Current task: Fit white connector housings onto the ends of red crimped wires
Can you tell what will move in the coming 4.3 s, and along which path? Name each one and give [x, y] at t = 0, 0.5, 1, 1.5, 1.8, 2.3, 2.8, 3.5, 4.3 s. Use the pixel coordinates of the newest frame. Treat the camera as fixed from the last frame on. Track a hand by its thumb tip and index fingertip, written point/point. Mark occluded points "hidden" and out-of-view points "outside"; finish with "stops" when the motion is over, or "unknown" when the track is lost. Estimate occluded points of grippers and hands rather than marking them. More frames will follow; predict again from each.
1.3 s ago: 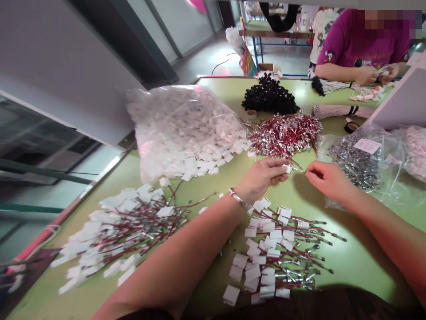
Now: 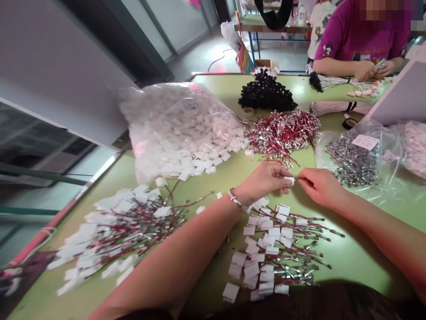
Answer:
white connector housing: [290, 181] [293, 180] [286, 199] stops
red crimped wire: [297, 180] [300, 181] [300, 202] [303, 201] stops
red crimped wire: hidden hidden hidden [271, 176] [279, 173] [283, 161] [293, 169] [294, 170] [313, 154]
left hand: [294, 183]/[292, 180] [295, 184]/[297, 181] [268, 166]/[259, 171] [256, 178]/[256, 182] [277, 175]/[277, 176] [282, 165]/[284, 168] [291, 172]/[290, 183] [291, 173]/[288, 184] [251, 147]/[254, 148]
right hand: [300, 180]/[299, 185] [299, 180]/[302, 186] [301, 188]/[304, 197] [331, 163]/[331, 165] [332, 162]/[336, 162] [317, 164]/[314, 166] [302, 171]/[298, 173] [301, 173]/[298, 174] [316, 158]/[311, 156]

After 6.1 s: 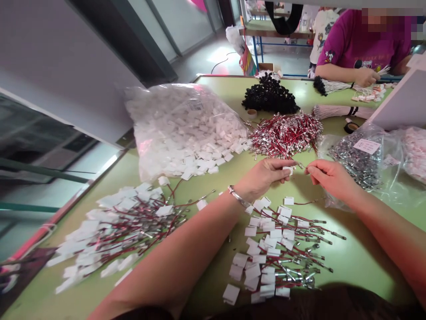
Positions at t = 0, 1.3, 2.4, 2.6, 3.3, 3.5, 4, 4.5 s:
red crimped wire: [302, 170] [299, 185] [303, 219] stops
white connector housing: [288, 171] [290, 183] [290, 200] stops
white connector housing: hidden [243, 138] [290, 175] [289, 170] [272, 188] stops
red crimped wire: hidden hidden hidden hidden hidden [290, 161] [281, 153] [295, 163]
left hand: [292, 171]/[296, 163] [254, 146]/[255, 141] [290, 174]/[295, 171] [290, 174]/[291, 167] [283, 169]/[283, 175] [283, 167]/[288, 171] [276, 148]/[276, 150] [290, 163]/[293, 171]
right hand: [307, 170]/[306, 179] [297, 185]/[301, 193] [336, 164]/[338, 165] [335, 168]/[335, 169] [331, 160]/[329, 162] [323, 159]/[321, 162] [317, 166]/[311, 168] [306, 172]/[301, 172]

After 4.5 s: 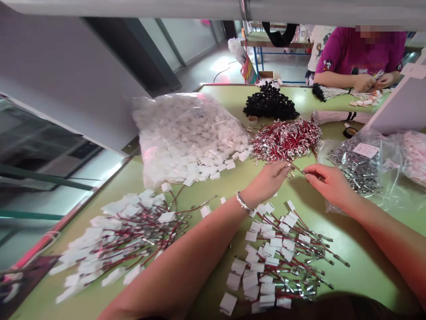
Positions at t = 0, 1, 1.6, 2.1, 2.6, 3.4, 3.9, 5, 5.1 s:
red crimped wire: [296, 168] [304, 191] [301, 180] [309, 173] [309, 175] [307, 184] [301, 184] [294, 209] [296, 211]
white connector housing: hidden hidden hidden hidden [244, 160] [280, 166] [291, 178] [283, 209] [287, 207]
left hand: [291, 168]/[294, 176] [294, 193]/[296, 192] [297, 179]/[303, 178] [239, 161]/[239, 159] [244, 164]/[244, 160] [280, 169]/[284, 164] [293, 180]/[297, 174] [243, 162]/[243, 156] [235, 164]/[238, 161]
right hand: [307, 176]/[302, 176] [303, 194]/[310, 198] [303, 182]/[301, 189] [312, 172]/[311, 177] [311, 174]/[309, 180] [305, 182]/[307, 191] [303, 186]/[305, 197] [291, 210]/[291, 217] [294, 210]/[294, 219]

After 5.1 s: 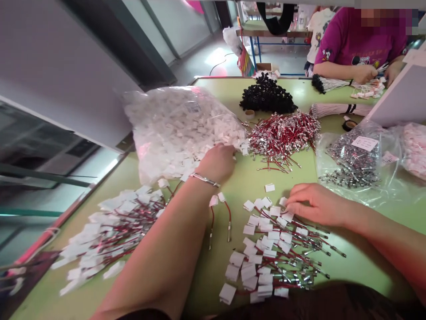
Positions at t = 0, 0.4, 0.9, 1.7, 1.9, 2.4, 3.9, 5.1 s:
white connector housing: hidden [238, 155] [243, 150] [263, 164] [269, 167] [268, 161] hidden [268, 158]
red crimped wire: hidden hidden hidden hidden hidden [284, 165] [297, 178] [283, 177]
left hand: [232, 159]/[234, 157] [236, 159]/[238, 153] [249, 155]/[254, 155] [275, 169]/[276, 173] [280, 166]/[281, 167] [278, 155]/[279, 144] [295, 178]/[292, 183] [269, 156]/[276, 154]
right hand: [290, 204]/[291, 213] [325, 174]/[325, 177] [324, 172]/[323, 175] [307, 178]/[306, 179] [305, 177]/[303, 178] [297, 182]/[295, 183] [301, 178]/[302, 184] [286, 183]/[290, 183]

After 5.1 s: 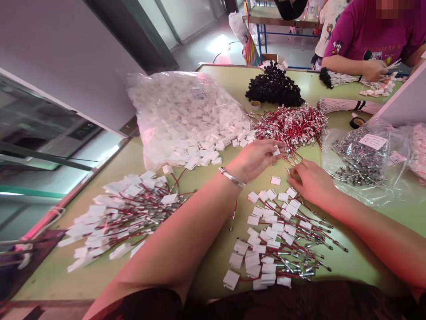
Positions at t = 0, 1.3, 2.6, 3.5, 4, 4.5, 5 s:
white connector housing: [276, 151] [295, 162] hidden hidden hidden hidden hidden
red crimped wire: [289, 171] [303, 159] hidden hidden hidden hidden hidden
red crimped wire: hidden hidden hidden [288, 149] [300, 159] [301, 167] [301, 159]
left hand: [276, 149]/[284, 147] [293, 160]/[293, 160] [259, 144]/[260, 142] [283, 144]/[287, 144] [298, 160]/[301, 166] [299, 168]/[297, 172] [290, 160]/[290, 161]
right hand: [292, 177]/[295, 178] [311, 164]/[309, 171] [338, 157]/[337, 161] [314, 165]/[311, 166] [307, 162]/[300, 162] [307, 171]/[304, 176] [315, 161]/[313, 166]

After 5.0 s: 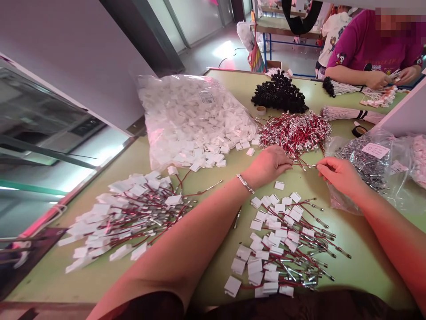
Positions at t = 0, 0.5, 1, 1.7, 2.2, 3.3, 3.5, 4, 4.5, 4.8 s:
red crimped wire: [304, 165] [317, 164] [313, 168] [306, 167] [309, 178] [309, 179] [308, 177] hidden hidden hidden
white connector housing: hidden hidden [257, 141] [299, 165] [302, 169] [303, 176] [301, 175] hidden hidden hidden
red crimped wire: hidden hidden hidden hidden hidden hidden hidden [294, 165] [277, 156] [277, 155]
left hand: [293, 166]/[293, 167] [275, 146]/[270, 150] [257, 142]/[262, 141] [297, 162]/[297, 160] [303, 172]/[305, 167] [309, 176]/[304, 174] [305, 167]/[307, 168] [294, 168]/[299, 173] [281, 143]/[282, 141] [281, 146]/[284, 146]
right hand: [318, 168]/[316, 173] [315, 168]/[310, 166] [315, 171]/[313, 174] [310, 175]/[308, 179] [312, 181]/[314, 187] [307, 179]/[310, 189] [306, 180]/[311, 191] [338, 178]/[340, 178] [341, 178]/[342, 180] [338, 169]/[340, 171]

